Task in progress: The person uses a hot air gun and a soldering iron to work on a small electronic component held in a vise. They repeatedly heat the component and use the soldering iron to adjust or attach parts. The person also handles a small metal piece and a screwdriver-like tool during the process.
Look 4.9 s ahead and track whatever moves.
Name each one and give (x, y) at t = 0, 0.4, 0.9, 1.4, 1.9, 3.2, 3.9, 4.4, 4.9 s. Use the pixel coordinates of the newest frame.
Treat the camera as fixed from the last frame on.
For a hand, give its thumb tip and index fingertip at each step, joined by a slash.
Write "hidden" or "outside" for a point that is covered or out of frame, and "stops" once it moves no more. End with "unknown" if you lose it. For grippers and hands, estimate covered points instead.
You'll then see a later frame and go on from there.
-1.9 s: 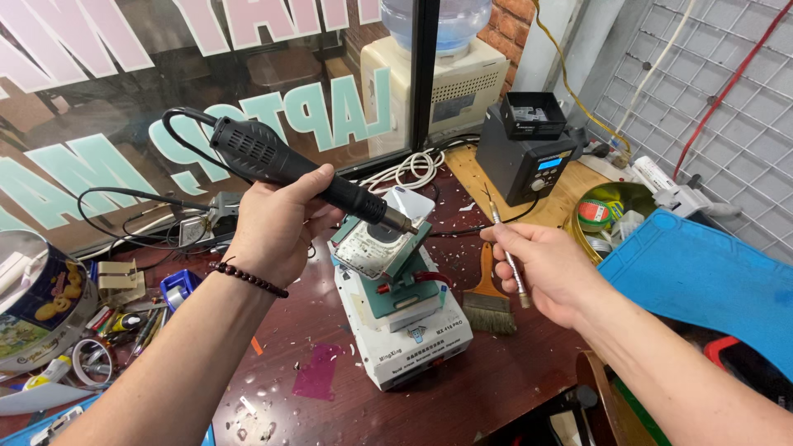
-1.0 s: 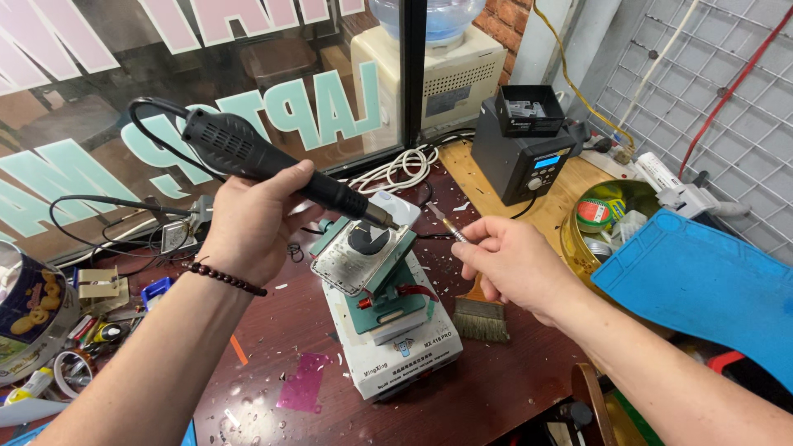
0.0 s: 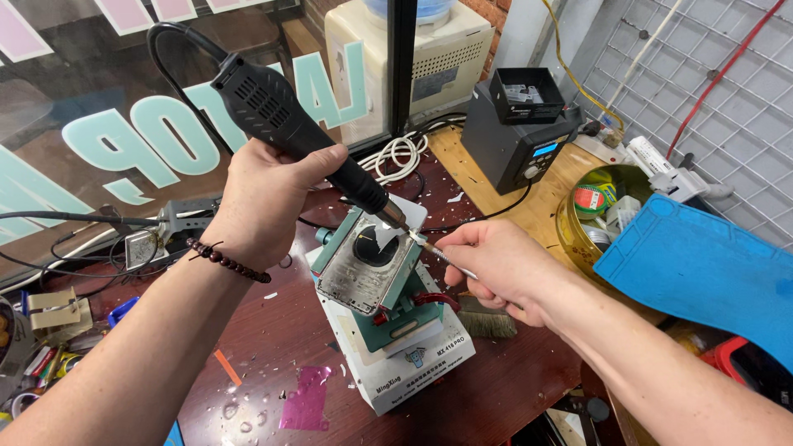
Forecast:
black hot air gun: (304, 138) (296, 132) (300, 131) (293, 128) (302, 128) (309, 130) (307, 128) (308, 131) (319, 123)
thin metal scraper knife: (454, 263) (442, 272) (444, 268) (444, 265) (436, 259) (437, 255) (435, 273) (445, 281) (429, 266)
left hand: (339, 149)/(330, 152) (333, 150)/(321, 147) (335, 146)/(326, 144) (330, 142)/(323, 139) (336, 142)/(328, 136) (340, 143)/(332, 136) (337, 136)/(333, 132) (338, 146)/(330, 140) (355, 134)/(347, 133)
right hand: (442, 248)/(437, 253) (436, 254)/(430, 263) (441, 262)/(437, 259) (432, 258)/(430, 256) (435, 259)/(433, 252) (432, 254)/(431, 253) (432, 266)/(430, 267) (431, 257)/(429, 259) (429, 259)/(423, 250)

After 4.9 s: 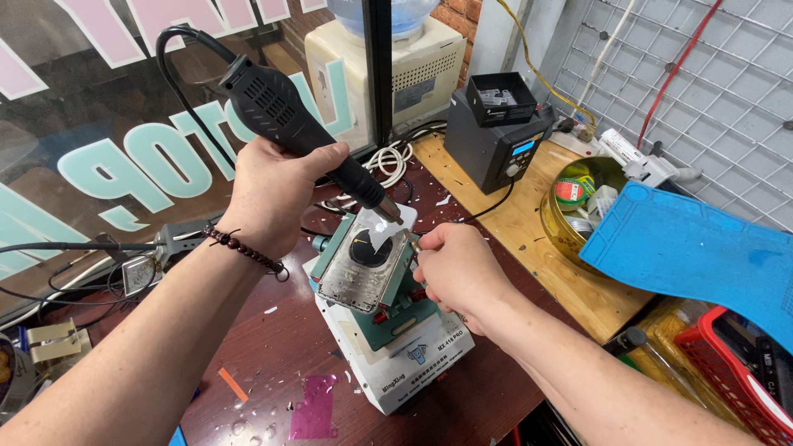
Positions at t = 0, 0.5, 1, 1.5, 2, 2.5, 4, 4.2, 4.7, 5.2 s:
black hot air gun: (307, 138) (310, 136) (314, 138) (304, 135) (308, 135) (294, 131) (292, 137) (291, 138) (293, 142) (292, 147)
thin metal scraper knife: (424, 268) (431, 254) (432, 261) (434, 250) (428, 257) (430, 259) (434, 258) (435, 258) (430, 257) (447, 258)
left hand: (342, 146)/(334, 146) (344, 142)/(335, 141) (346, 151)/(336, 150) (337, 148)/(326, 141) (340, 148)/(325, 143) (328, 140)/(317, 134) (321, 145)/(311, 139) (326, 149)/(316, 143) (324, 157)/(312, 156) (321, 157)/(308, 157)
right hand: (423, 261)/(417, 253) (433, 251)/(421, 249) (430, 258)/(424, 256) (417, 255)/(409, 252) (423, 251)/(417, 251) (427, 260)/(424, 258) (427, 254)/(427, 256) (425, 254)/(423, 256) (420, 251)/(421, 256) (430, 246)/(431, 251)

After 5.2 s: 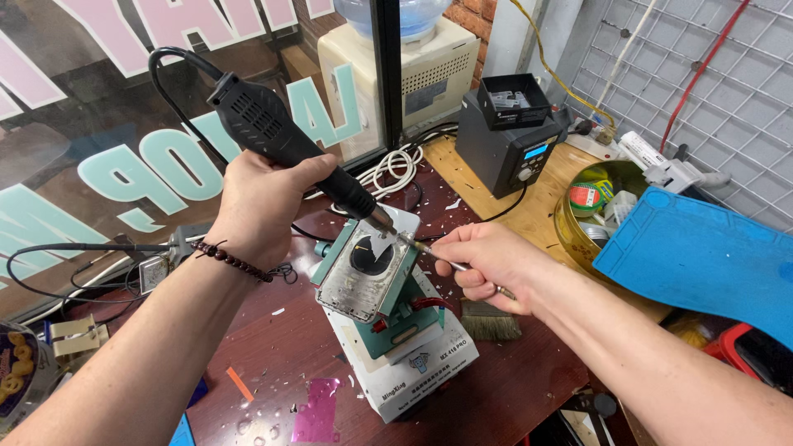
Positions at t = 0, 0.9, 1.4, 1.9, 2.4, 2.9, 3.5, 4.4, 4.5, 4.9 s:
thin metal scraper knife: (455, 264) (442, 262) (458, 263) (445, 260) (454, 255) (440, 262) (443, 272) (441, 264) (437, 267) (437, 269)
left hand: (327, 162)/(315, 162) (322, 166)/(316, 165) (327, 160)/(314, 158) (327, 162)/(312, 158) (325, 162)/(312, 158) (321, 162)/(310, 161) (312, 157)/(304, 154) (315, 149)/(312, 149) (317, 152)/(308, 149) (330, 156)/(324, 158)
right hand: (437, 251)/(439, 256) (433, 260)/(434, 261) (439, 243)/(445, 253) (439, 252)/(441, 259) (434, 253)/(437, 256) (431, 253)/(442, 262) (428, 259)/(430, 265) (438, 264)/(449, 275) (437, 268)/(446, 280) (433, 269)/(445, 278)

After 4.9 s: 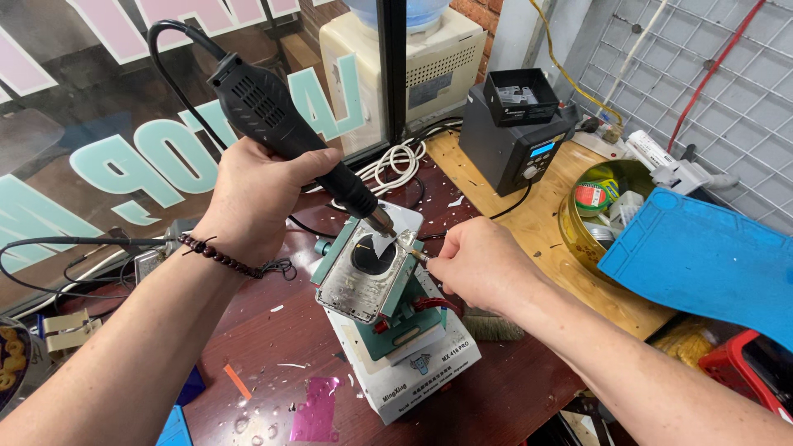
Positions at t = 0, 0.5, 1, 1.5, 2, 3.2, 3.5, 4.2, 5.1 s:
thin metal scraper knife: (439, 268) (440, 262) (437, 266) (433, 266) (437, 260) (433, 258) (427, 257) (428, 248) (440, 254)
left hand: (333, 151)/(326, 152) (335, 149)/(325, 142) (334, 151)/(324, 145) (332, 153)/(324, 149) (337, 147)/(329, 144) (338, 146)/(333, 144) (339, 145)/(335, 143) (337, 141)/(329, 138) (326, 139)/(317, 138)
right hand: (435, 267)/(447, 277) (431, 267)/(443, 274) (433, 264)/(443, 273) (432, 252)/(445, 263) (428, 262)/(442, 272) (428, 255)/(447, 265) (424, 247)/(441, 257) (419, 247)/(435, 258) (434, 254)/(446, 266)

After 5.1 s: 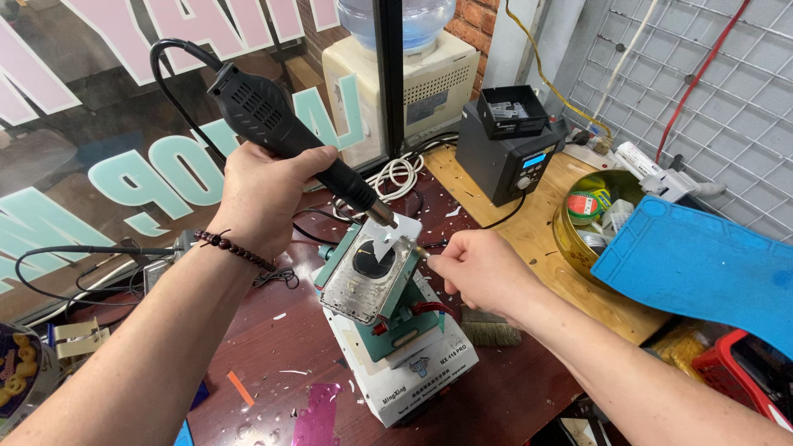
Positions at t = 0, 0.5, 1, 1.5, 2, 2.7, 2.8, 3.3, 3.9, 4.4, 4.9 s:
black hot air gun: (299, 144) (301, 158) (296, 157) (292, 158) (296, 158) (300, 153) (295, 149) (280, 168) (291, 162) stops
left hand: (328, 152)/(320, 151) (330, 166)/(322, 164) (324, 167)/(314, 164) (321, 164)/(313, 162) (325, 166)/(316, 163) (328, 158)/(318, 155) (324, 154)/(318, 154) (305, 171)/(296, 170) (317, 164)/(313, 165) stops
right hand: (433, 262)/(444, 274) (426, 262)/(443, 273) (419, 257)/(438, 265) (416, 263)/(438, 267) (426, 260)/(445, 266) (428, 262)/(447, 278) (432, 263)/(451, 273) (433, 267)/(449, 275) (438, 267)/(455, 275) (431, 261)/(450, 267) (423, 260)/(444, 266)

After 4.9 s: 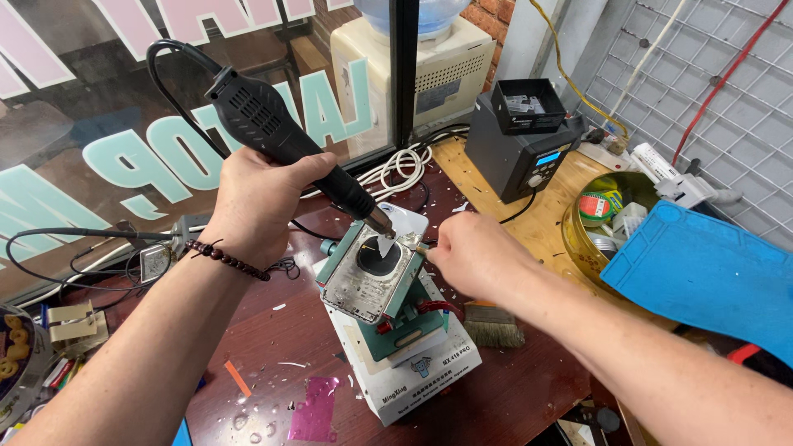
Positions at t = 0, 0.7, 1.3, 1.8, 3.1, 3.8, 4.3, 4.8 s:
black hot air gun: (299, 150) (313, 141) (566, 138) (601, 179) (553, 153) (575, 106) hidden hidden
thin metal scraper knife: (437, 256) (493, 234) (614, 195) (631, 175) (580, 167) (545, 122) (303, 237) (299, 359)
small black box of blades: (528, 105) (528, 105) (528, 105) (528, 105) (507, 119) (464, 63) (194, 298) outside
left hand: (327, 157)/(319, 154) (335, 143)/(330, 150) (538, 122)/(555, 148) (555, 231)/(531, 217) (480, 134)/(468, 155) (415, 86)/(415, 101) (149, 330)/(162, 345) outside
right hand: (428, 256)/(448, 263) (494, 241)/(489, 241) (587, 200)/(587, 162) (589, 178)/(592, 187) (563, 167)/(573, 167) (548, 110)/(525, 119) (306, 235)/(290, 256) (281, 355)/(283, 344)

